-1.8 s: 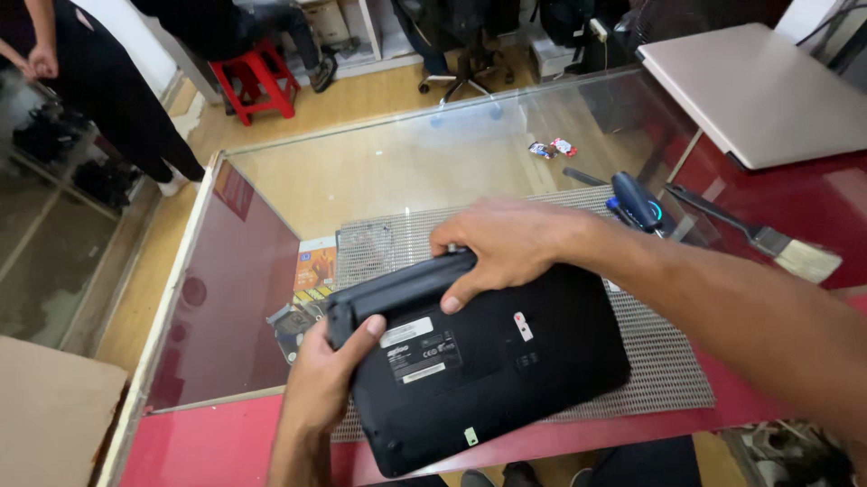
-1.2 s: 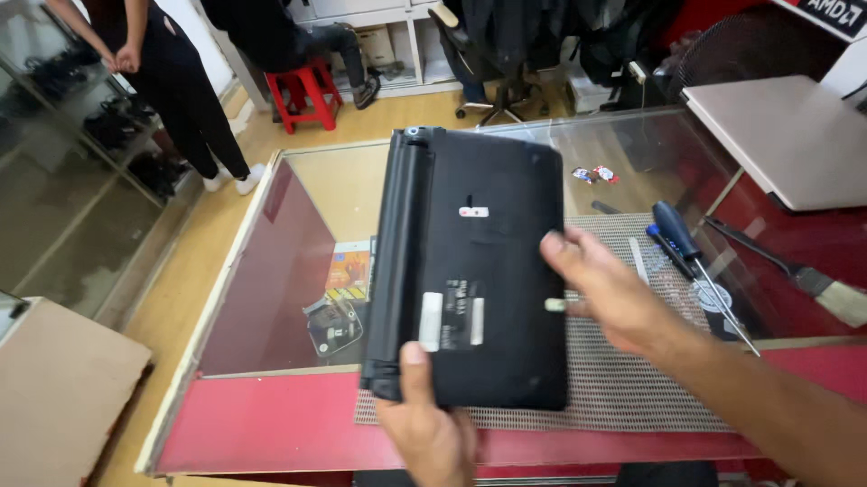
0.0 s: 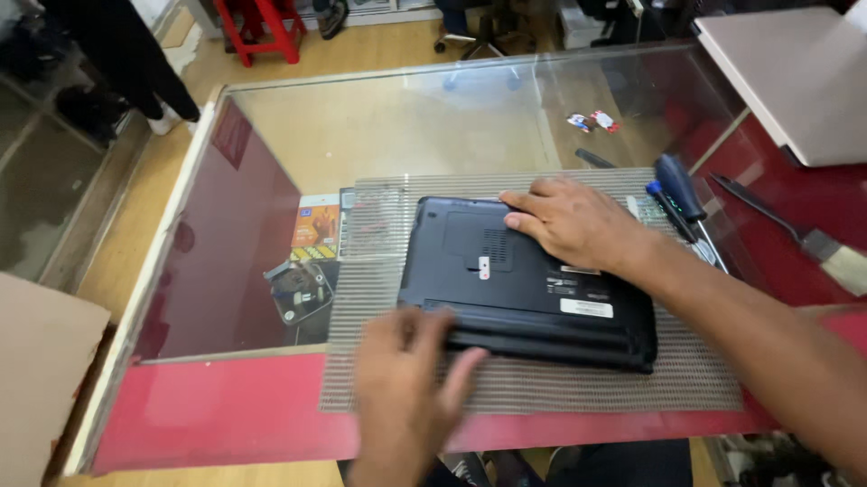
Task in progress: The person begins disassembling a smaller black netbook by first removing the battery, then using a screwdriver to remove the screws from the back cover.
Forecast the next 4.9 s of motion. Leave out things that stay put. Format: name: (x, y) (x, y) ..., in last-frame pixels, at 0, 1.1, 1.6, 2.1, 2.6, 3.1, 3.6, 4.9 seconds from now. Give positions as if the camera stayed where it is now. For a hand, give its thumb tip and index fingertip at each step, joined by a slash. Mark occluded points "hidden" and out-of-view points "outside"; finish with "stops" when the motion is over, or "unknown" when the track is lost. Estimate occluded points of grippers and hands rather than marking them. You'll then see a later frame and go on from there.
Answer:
long black laptop battery: (528, 341) (581, 325) (581, 325) (581, 325) (581, 325) (581, 325) (581, 325) (535, 336)
left hand: (488, 362)/(461, 330) (595, 377)/(603, 305) (598, 378)/(623, 321) (592, 380)/(620, 320) (622, 349)/(630, 320) (605, 382)/(626, 323) (611, 379)/(623, 323) (545, 366)/(528, 310)
right hand: (510, 219)/(501, 196) (667, 343)/(657, 307) (667, 343)/(656, 307) (668, 347)/(656, 312) (661, 358)/(652, 319) (668, 343)/(658, 310) (626, 354)/(643, 319) (614, 316)/(613, 309)

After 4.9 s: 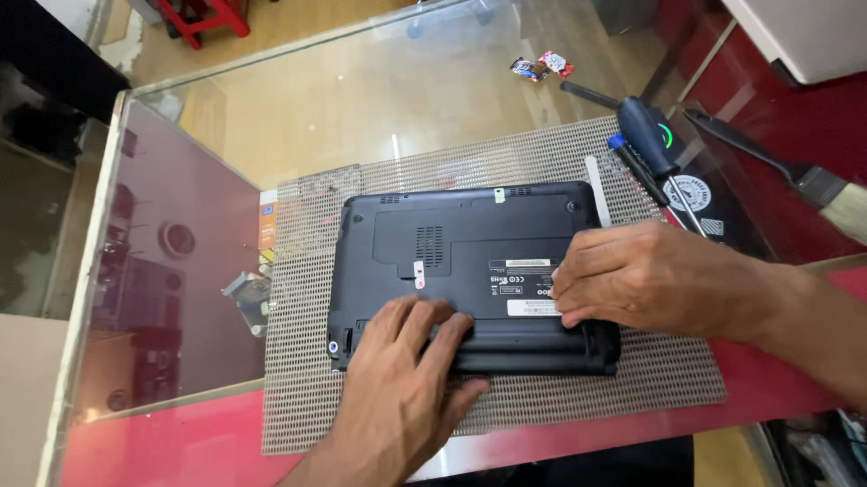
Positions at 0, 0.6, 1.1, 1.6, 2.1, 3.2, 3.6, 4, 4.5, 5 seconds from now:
long black laptop battery: (474, 352) (477, 350) (477, 351) (477, 355) (477, 376) (215, 196) (208, 226) (310, 166) (530, 85) (535, 92)
left hand: (491, 381)/(465, 322) (476, 374)/(468, 313) (479, 375)/(470, 318) (469, 385)/(474, 322) (476, 405)/(478, 339) (221, 180)/(231, 183) (225, 203)/(214, 209) (353, 168)/(310, 103) (519, 116)/(545, 58) (522, 135)/(537, 62)
right hand: (560, 322)/(560, 310) (559, 323)/(562, 309) (560, 320)/(563, 306) (565, 322)/(567, 309) (557, 322)/(568, 314) (590, 243)/(610, 245) (581, 239)/(603, 244) (591, 234)/(625, 241) (611, 224)/(644, 229) (600, 217)/(631, 223)

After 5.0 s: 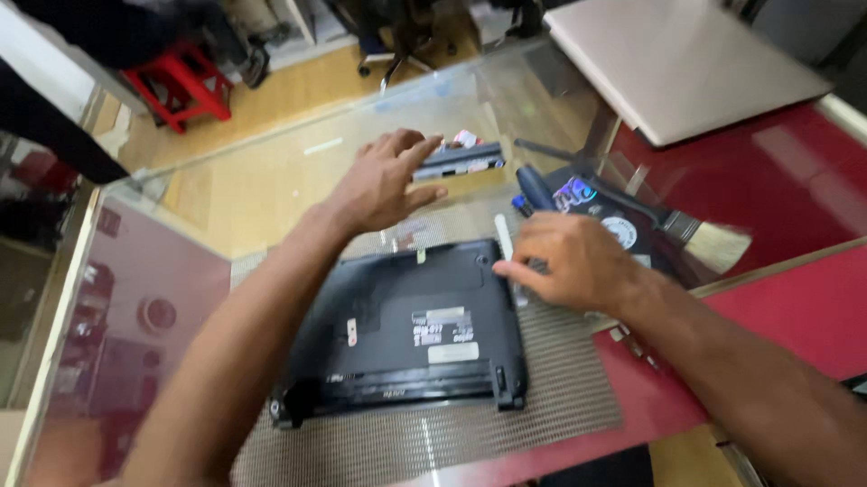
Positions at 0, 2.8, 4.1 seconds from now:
black netbook: (404, 331) (408, 363) (414, 338)
thin black screwdriver with blue cap: (526, 210) (570, 207) (816, 239)
large screwdriver with dark blue handle: (539, 193) (545, 202) (505, 180)
left hand: (437, 199)/(441, 140) (365, 474)/(291, 440) (545, 228)/(535, 227)
right hand: (497, 265)/(526, 267) (569, 234)/(574, 245) (842, 249)/(812, 257)

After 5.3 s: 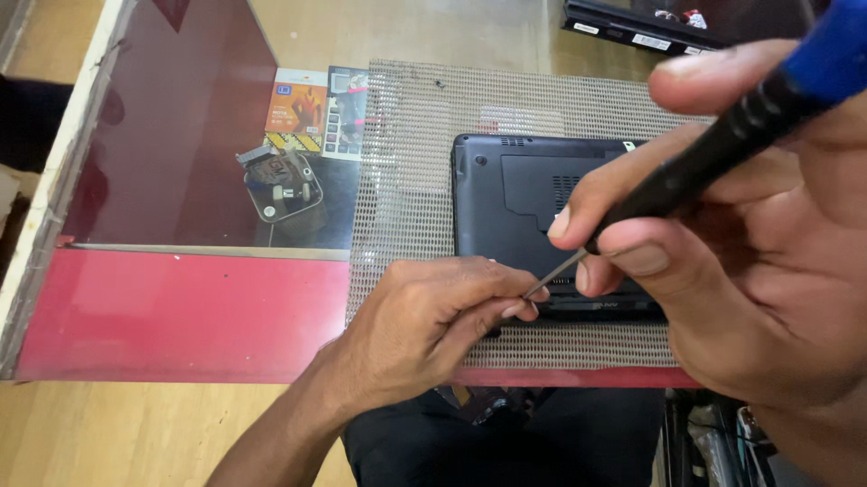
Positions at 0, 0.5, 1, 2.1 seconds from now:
left hand: (519, 307)/(540, 291) (517, 307)/(534, 292) (515, 310)/(531, 297) (595, 305)/(573, 276)

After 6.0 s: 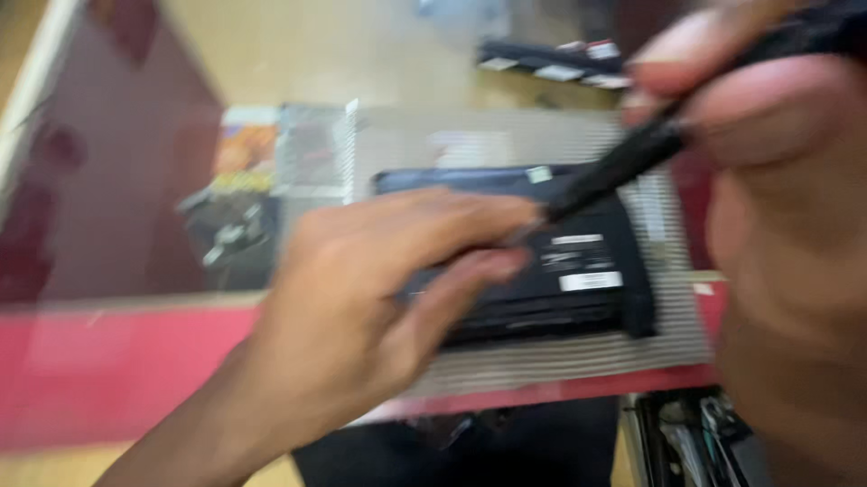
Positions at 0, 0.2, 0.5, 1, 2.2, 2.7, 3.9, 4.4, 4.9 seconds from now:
thin black screwdriver with blue cap: (630, 160) (597, 109) (536, 147) (534, 172) (456, 194) stops
large screwdriver with dark blue handle: hidden (726, 137) (645, 135) (722, 106) (551, 180) (529, 227) (535, 300) (517, 311) (525, 311)
left hand: (518, 266)/(541, 225) (529, 136)/(546, 123) (495, 141)/(490, 157) (514, 166)/(502, 172) (439, 318)/(445, 311) (435, 336)/(441, 329) (397, 359)/(438, 334) (412, 401)/(400, 314) (413, 386)/(398, 302)

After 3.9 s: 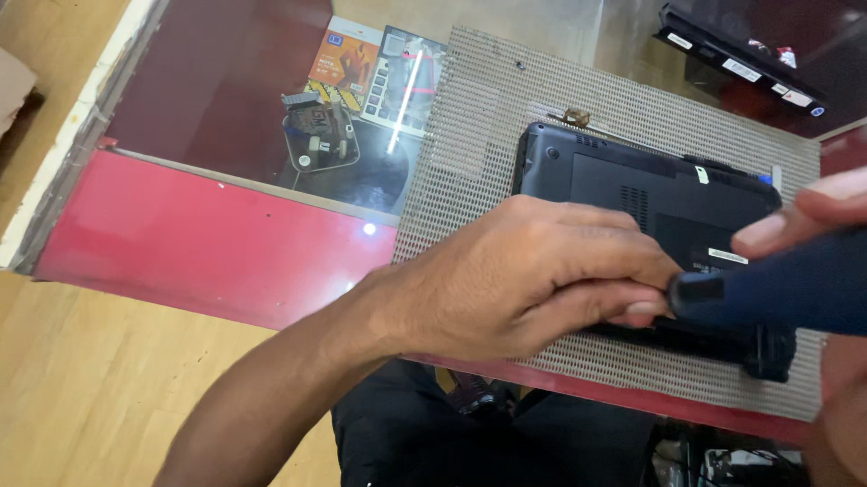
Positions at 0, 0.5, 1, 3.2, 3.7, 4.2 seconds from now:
large screwdriver with dark blue handle: (759, 291) (751, 296) (745, 299) (811, 218) (800, 237) (837, 200)
left hand: (649, 302)/(673, 292) (525, 355)/(552, 261) (517, 341)/(540, 249) (711, 291)/(758, 217) (742, 329)/(713, 231) (767, 313)/(746, 215)
right hand: (832, 288)/(799, 192) (859, 269)/(793, 213) outside/(780, 227) unknown

